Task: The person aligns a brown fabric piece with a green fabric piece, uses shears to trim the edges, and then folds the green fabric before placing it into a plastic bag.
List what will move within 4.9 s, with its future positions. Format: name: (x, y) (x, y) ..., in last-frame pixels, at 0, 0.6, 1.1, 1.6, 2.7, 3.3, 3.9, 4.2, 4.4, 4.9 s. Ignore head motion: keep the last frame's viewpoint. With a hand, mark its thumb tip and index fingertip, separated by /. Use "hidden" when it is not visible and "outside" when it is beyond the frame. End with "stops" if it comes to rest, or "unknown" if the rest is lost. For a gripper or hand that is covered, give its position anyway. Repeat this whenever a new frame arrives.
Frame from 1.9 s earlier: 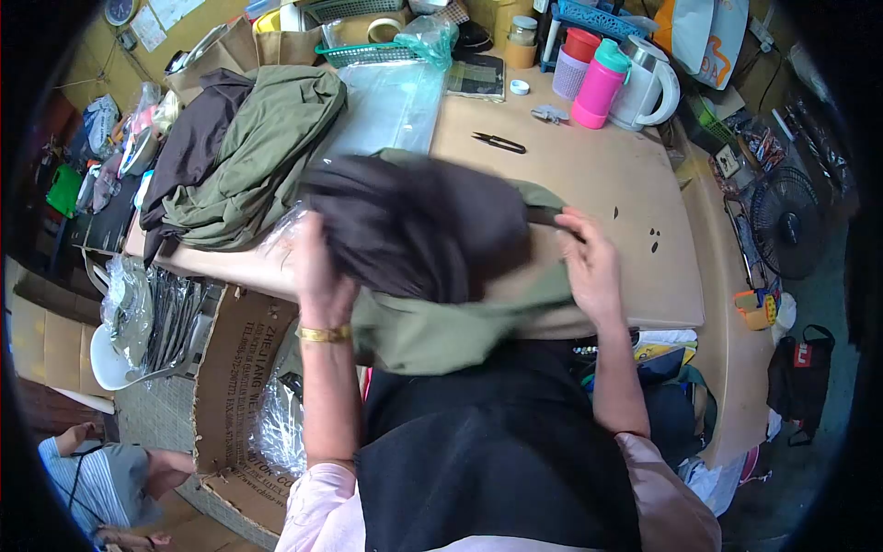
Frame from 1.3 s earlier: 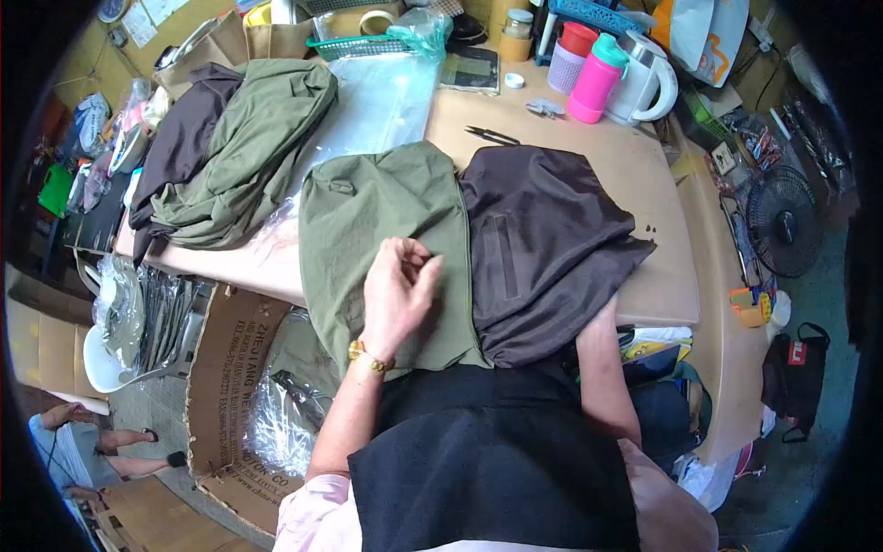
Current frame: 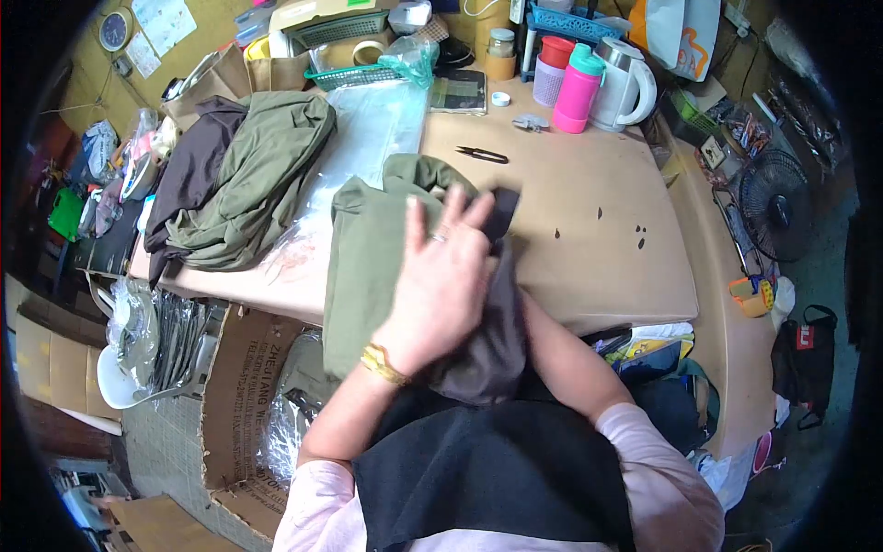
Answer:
olive green fabric shoulder bag with brown lining: (400, 269) hidden hidden hidden hidden (549, 315) (552, 311) (550, 254) (540, 165) (480, 223)
left hand: (473, 258)/(470, 241) (473, 302)/(473, 301) (547, 283)/(542, 278) (429, 214)/(438, 131) (627, 254)/(661, 203) (498, 162)/(495, 174) (485, 167)/(475, 192) (544, 326)/(529, 290) (487, 363)/(505, 366) (436, 282)/(432, 277)

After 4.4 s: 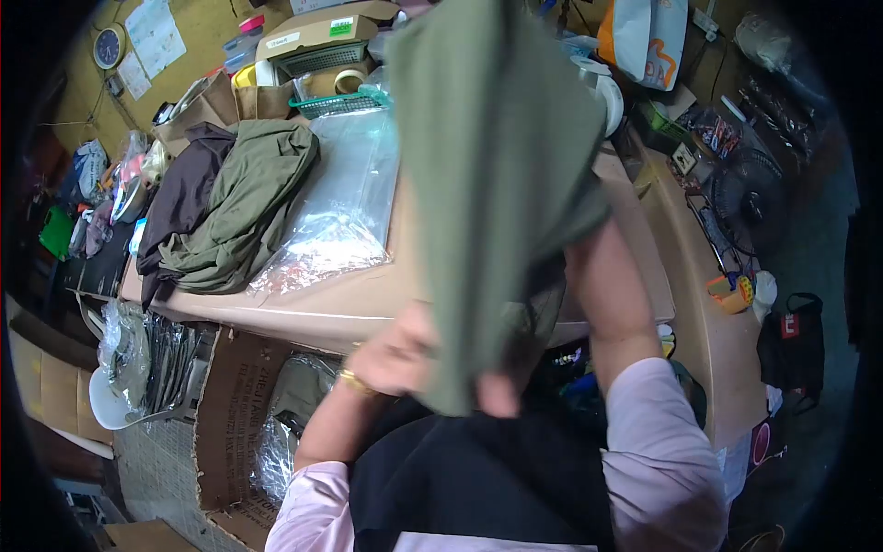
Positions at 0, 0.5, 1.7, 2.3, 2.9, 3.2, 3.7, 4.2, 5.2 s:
olive green fabric shoulder bag with brown lining: (494, 186) (454, 243) (434, 235) (449, 250) (443, 251) (560, 151) (394, 238) (429, 231) (438, 239)
left hand: (455, 359)/(474, 364) (415, 299)/(412, 294) (385, 267)/(370, 273) (456, 290)/(443, 302) (419, 314)/(419, 298) (379, 280)/(427, 261) (330, 302)/(306, 276) (417, 307)/(406, 274) (432, 285)/(423, 276)

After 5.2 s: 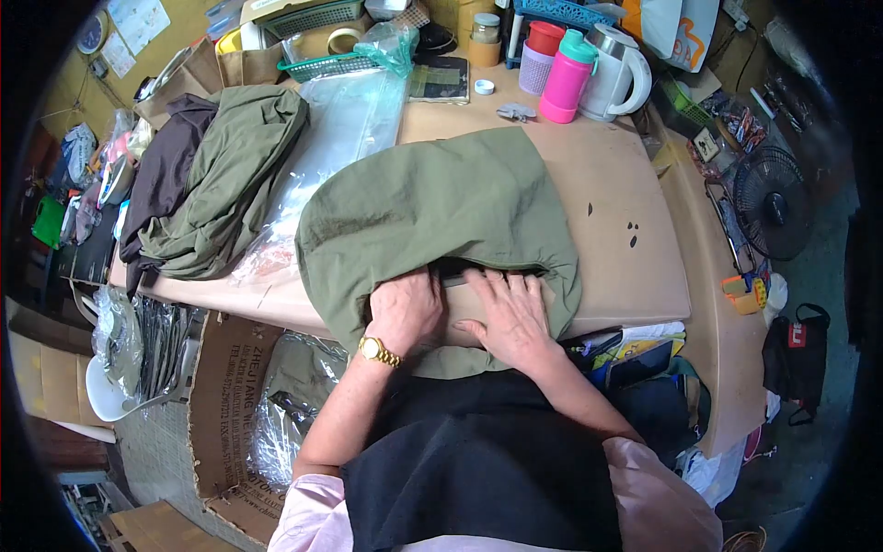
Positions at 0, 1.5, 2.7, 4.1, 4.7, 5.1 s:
olive green fabric shoulder bag with brown lining: (441, 221) (433, 233) (441, 226) (479, 212) (473, 233) (470, 248)
left hand: (434, 274)/(423, 261) (429, 260)/(436, 233) (449, 223)/(450, 205) (407, 317)/(399, 308) (353, 330)/(336, 296) (350, 187)/(341, 200)
right hand: (463, 319)/(471, 266) (490, 343)/(482, 287) (478, 349)/(473, 287) (432, 305)/(445, 306) (623, 266)/(627, 258) (566, 168)/(566, 162)

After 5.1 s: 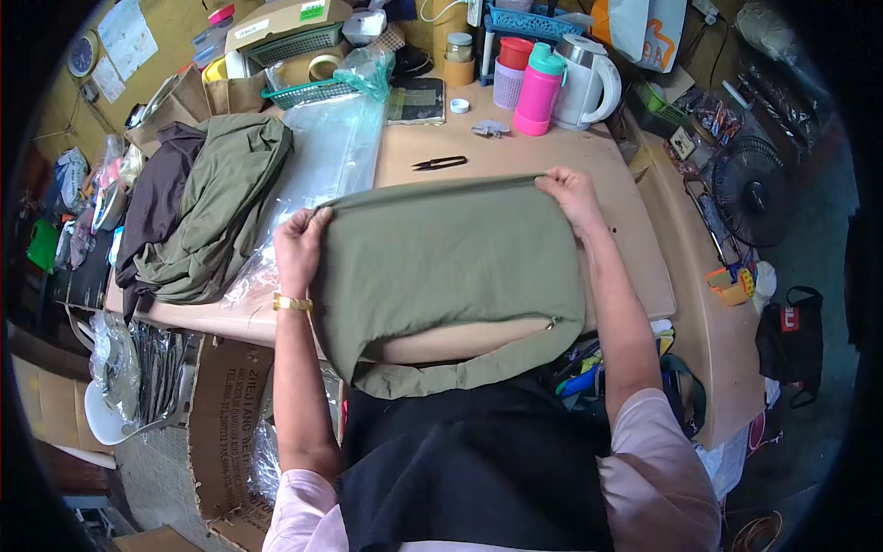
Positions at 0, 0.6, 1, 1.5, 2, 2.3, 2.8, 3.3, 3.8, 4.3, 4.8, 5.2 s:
olive green fabric shoulder bag with brown lining: (448, 262) (463, 205) (459, 202) (441, 215) (438, 217) (427, 219) (428, 218) (434, 216) (433, 213) (432, 210) (433, 214) (428, 218)
left hand: (332, 211)/(325, 223) (382, 229)/(389, 220) (361, 238)/(354, 218) (367, 272)/(396, 262) (378, 281)/(401, 274) (392, 288)/(405, 282) (375, 280)/(391, 271) (361, 271)/(384, 261) (347, 262)/(358, 250) (443, 313)/(448, 315) (441, 326)/(442, 330) (422, 308)/(421, 291)
right hand: (538, 179)/(537, 173) (527, 291)/(524, 275) (537, 305)/(539, 277) (495, 324)/(498, 316) (395, 248)/(408, 247) (390, 253)/(419, 261) (407, 271)/(428, 271) (405, 273)/(426, 268) (441, 285)/(457, 276) (455, 309)/(458, 284) (471, 288)/(467, 290) (465, 314)/(469, 312)

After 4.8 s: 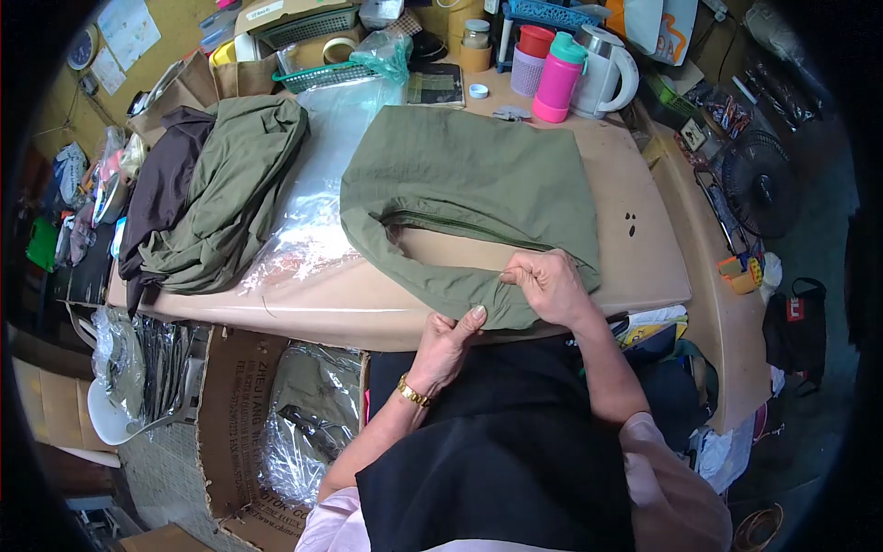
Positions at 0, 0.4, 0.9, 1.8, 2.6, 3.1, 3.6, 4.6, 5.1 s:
olive green fabric shoulder bag with brown lining: (472, 193) (467, 198) (475, 209) (473, 197) (470, 201) (469, 199) (472, 203) (489, 243) (505, 53)
left hand: (480, 308)/(480, 312) (460, 290)/(456, 273) (359, 290)/(355, 283) (553, 248)/(527, 241) (530, 229)/(516, 236) (535, 242)/(506, 249) (519, 264)/(501, 274) (366, 184)/(364, 195) (276, 28)/(280, 20)
right hand: (511, 269)/(507, 271) (506, 295)/(510, 293) (594, 243)/(594, 251) (583, 210)/(570, 229) (573, 228)/(545, 244) (550, 240)/(552, 252) (556, 240)/(562, 231) (565, 154)/(568, 150) (684, 39)/(679, 37)

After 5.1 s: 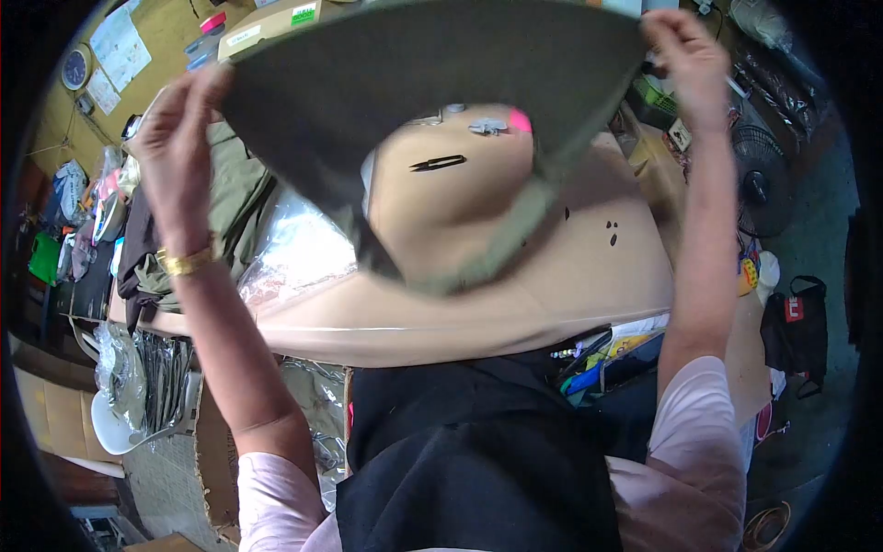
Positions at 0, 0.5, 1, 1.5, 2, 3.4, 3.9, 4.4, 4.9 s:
olive green fabric shoulder bag with brown lining: (435, 76) (454, 240) (461, 245) (456, 246) (457, 249) (446, 244) (462, 264) (448, 263) (452, 251)
left hand: (218, 82)/(223, 72) (353, 321)/(334, 304) (339, 265)/(339, 266) (367, 282)/(354, 258) (357, 321)/(352, 312) (420, 284)/(394, 245) (354, 200)/(344, 166) (331, 195)/(330, 197) (445, 245)/(431, 217)
right hand: (645, 32)/(640, 30) (593, 285)/(597, 275) (590, 234)/(587, 228) (566, 238)/(570, 225) (575, 284)/(577, 281) (502, 278)/(508, 236) (537, 164)/(547, 136) (544, 186)/(547, 181) (506, 133)/(500, 121)

